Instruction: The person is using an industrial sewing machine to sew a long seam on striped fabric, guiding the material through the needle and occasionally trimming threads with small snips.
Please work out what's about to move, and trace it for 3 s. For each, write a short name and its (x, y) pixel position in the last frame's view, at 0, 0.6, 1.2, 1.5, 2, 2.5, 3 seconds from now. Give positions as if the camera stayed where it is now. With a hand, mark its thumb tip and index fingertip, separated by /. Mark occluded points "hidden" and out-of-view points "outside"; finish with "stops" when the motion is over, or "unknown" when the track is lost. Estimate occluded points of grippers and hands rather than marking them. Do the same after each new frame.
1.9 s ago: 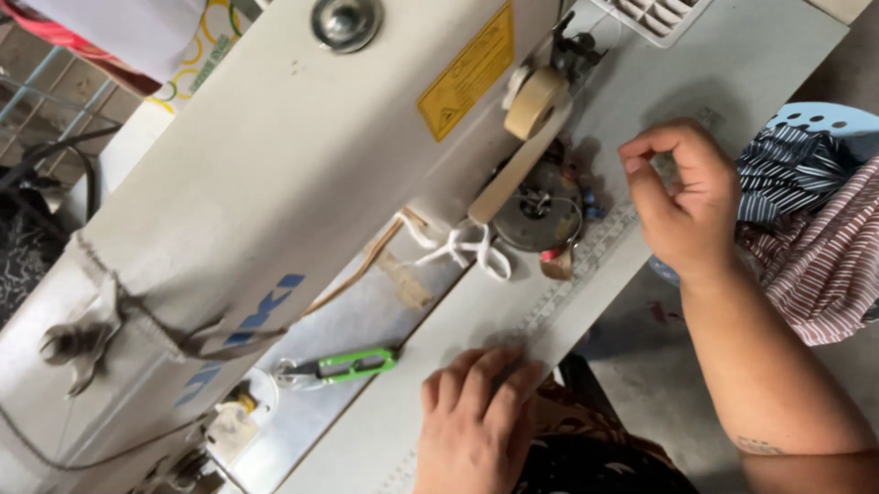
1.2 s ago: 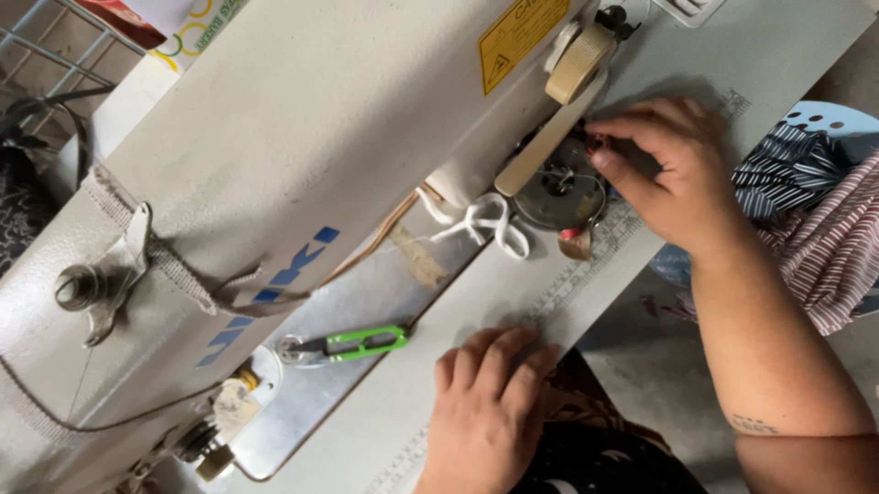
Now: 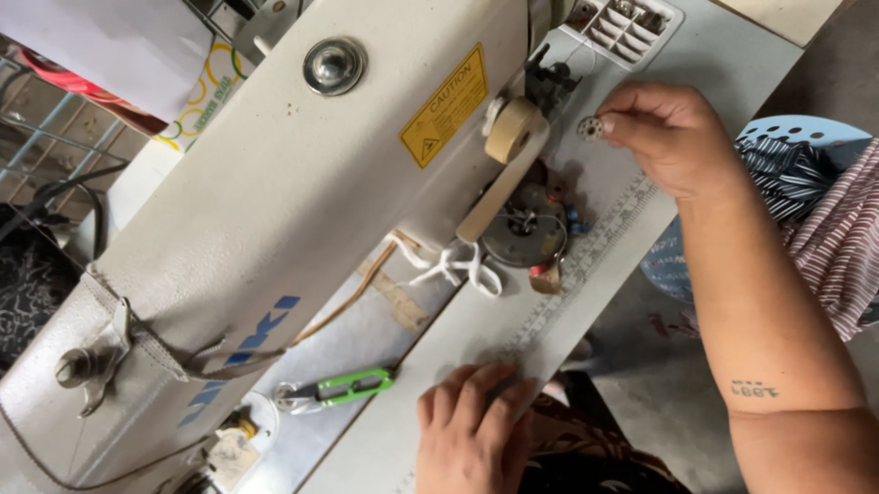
small metal bobbin: (591, 129) (672, 71) (555, 344) (466, 482) outside outside (277, 461)
left hand: (533, 412)/(530, 381) (533, 417)/(531, 383) (534, 454)/(500, 393) outside/(461, 465) outside outside (262, 484)/(276, 441)
right hand: (605, 125)/(602, 114) (672, 92)/(661, 91) (567, 324)/(551, 325) (478, 467)/(482, 473) outside outside (308, 478)/(303, 480)

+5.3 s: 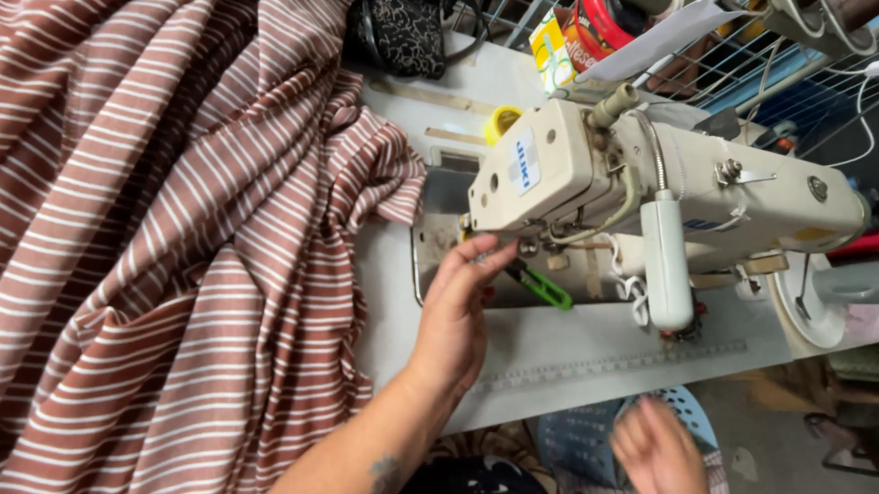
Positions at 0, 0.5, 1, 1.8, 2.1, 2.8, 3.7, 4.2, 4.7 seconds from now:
left hand: (487, 263)/(492, 241) (485, 268)/(491, 244) (490, 263)/(493, 239) (509, 246)/(504, 240) (508, 247)/(501, 238) (505, 249)/(507, 243) (510, 247)/(508, 237) (487, 244)/(492, 231) (485, 248)/(490, 233)
right hand: (640, 409)/(653, 439) (599, 411)/(603, 371) (663, 443)/(664, 472) (698, 376)/(665, 381) (678, 385)/(672, 410) (604, 414)/(622, 435) (701, 402)/(697, 412) unknown

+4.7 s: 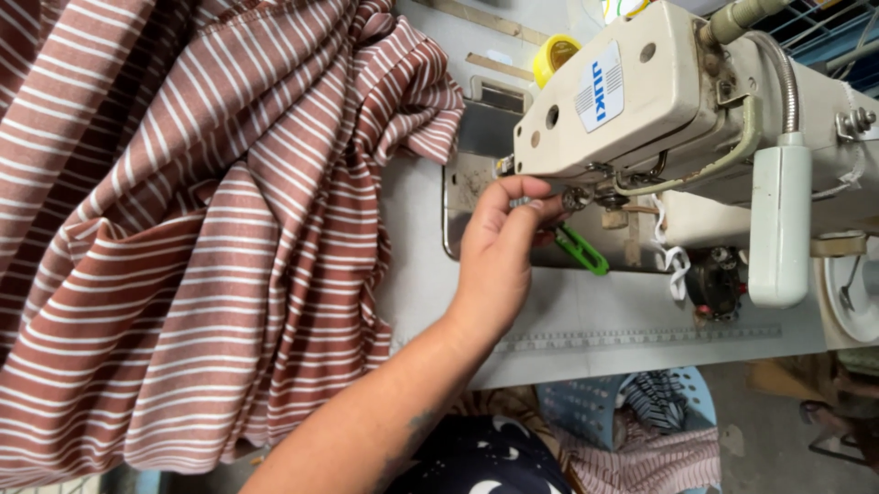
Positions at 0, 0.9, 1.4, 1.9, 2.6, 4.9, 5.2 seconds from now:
small metal bobbin: (573, 200) (568, 193) (570, 192) (572, 192) (670, 367) hidden hidden
left hand: (534, 203)/(541, 186) (532, 198)/(538, 184) (535, 196)/(542, 179) (561, 198)/(532, 190) (675, 377)/(661, 341) (720, 344)/(707, 345) (765, 356)/(743, 347)
right hand: (724, 454)/(716, 455) (656, 367)/(666, 413) unknown

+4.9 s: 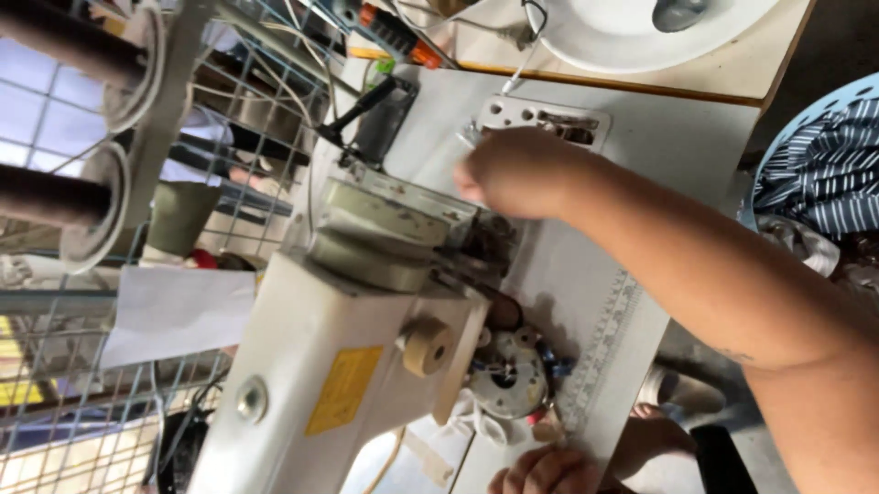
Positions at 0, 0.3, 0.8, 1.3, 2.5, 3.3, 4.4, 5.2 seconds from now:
left hand: (582, 467)/(590, 462) (598, 477)/(594, 453) (582, 480)/(584, 451) (575, 478)/(582, 454) outside/(579, 458) outside outside/(562, 489) outside/(576, 486)
right hand: (470, 192)/(500, 197) (504, 206)/(512, 209) (485, 187)/(475, 183) (508, 206)/(493, 207) (511, 204)/(503, 209) (485, 189)/(482, 191) (498, 188)/(489, 177) (501, 191)/(512, 178)

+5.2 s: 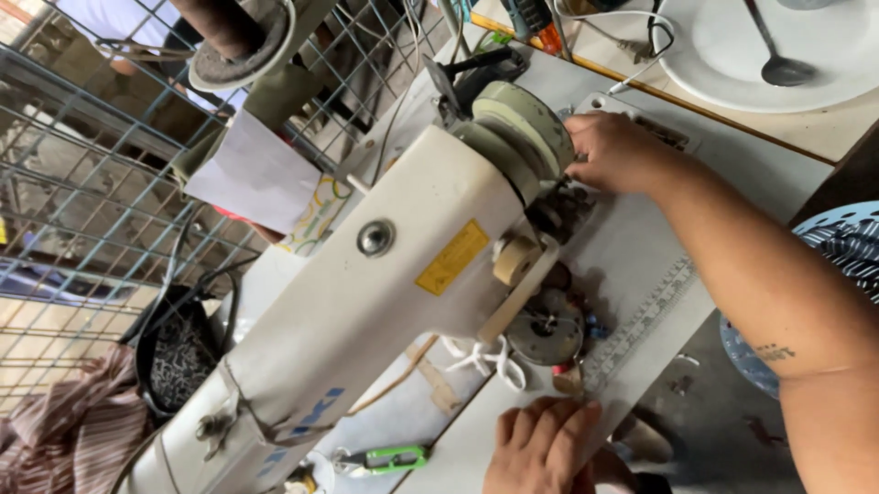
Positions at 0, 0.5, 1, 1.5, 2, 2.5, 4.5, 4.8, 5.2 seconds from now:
green thread snips: (387, 458) (387, 458) (387, 458) (386, 448) (453, 373) (456, 362) stops
brown and white striped fabric piece: (69, 432) (69, 432) (69, 432) outside outside outside outside outside outside
left hand: (588, 444)/(592, 404) (580, 475)/(590, 413) (586, 477)/(578, 439) outside outside outside outside outside outside
right hand: (570, 170)/(583, 162) (578, 191)/(586, 181) (578, 400)/(598, 374) outside/(393, 458) (429, 449)/(407, 403) outside outside outside outside

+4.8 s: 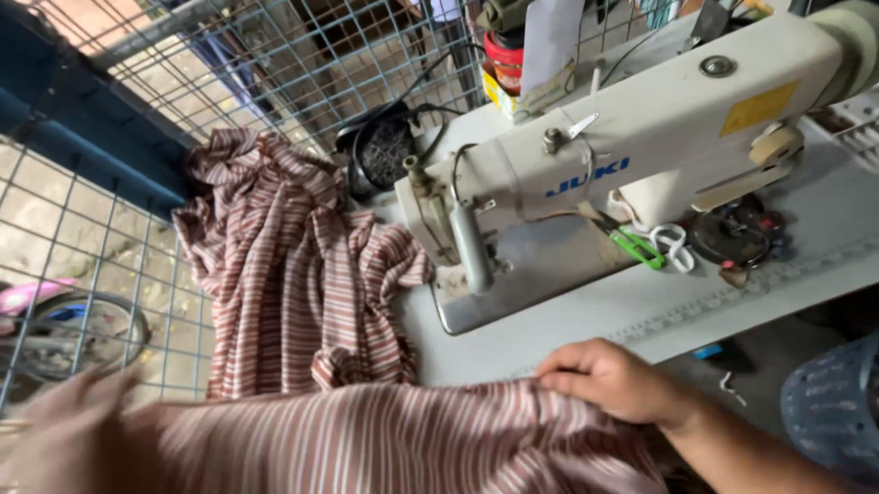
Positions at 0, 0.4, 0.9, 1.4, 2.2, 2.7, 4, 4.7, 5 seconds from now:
brown and white striped fabric piece: (391, 439) (428, 405) (429, 400) (432, 387) (433, 401) (391, 396) (412, 379) (392, 373) (394, 379)
left hand: (274, 395)/(276, 351) (468, 287)/(452, 286) (444, 277)/(435, 278) (437, 283)/(425, 281) (468, 307)/(474, 298) (489, 331)/(470, 295) (449, 277)/(446, 267) (487, 383)/(478, 347) (510, 416)/(530, 397)
right hand: (562, 388)/(557, 382) (515, 324)/(513, 325) (520, 320)/(521, 322) (518, 317)/(519, 317) (562, 332)/(533, 317) (556, 338)/(536, 327) (492, 311)/(479, 283) (528, 435)/(512, 424) (568, 476)/(558, 408)

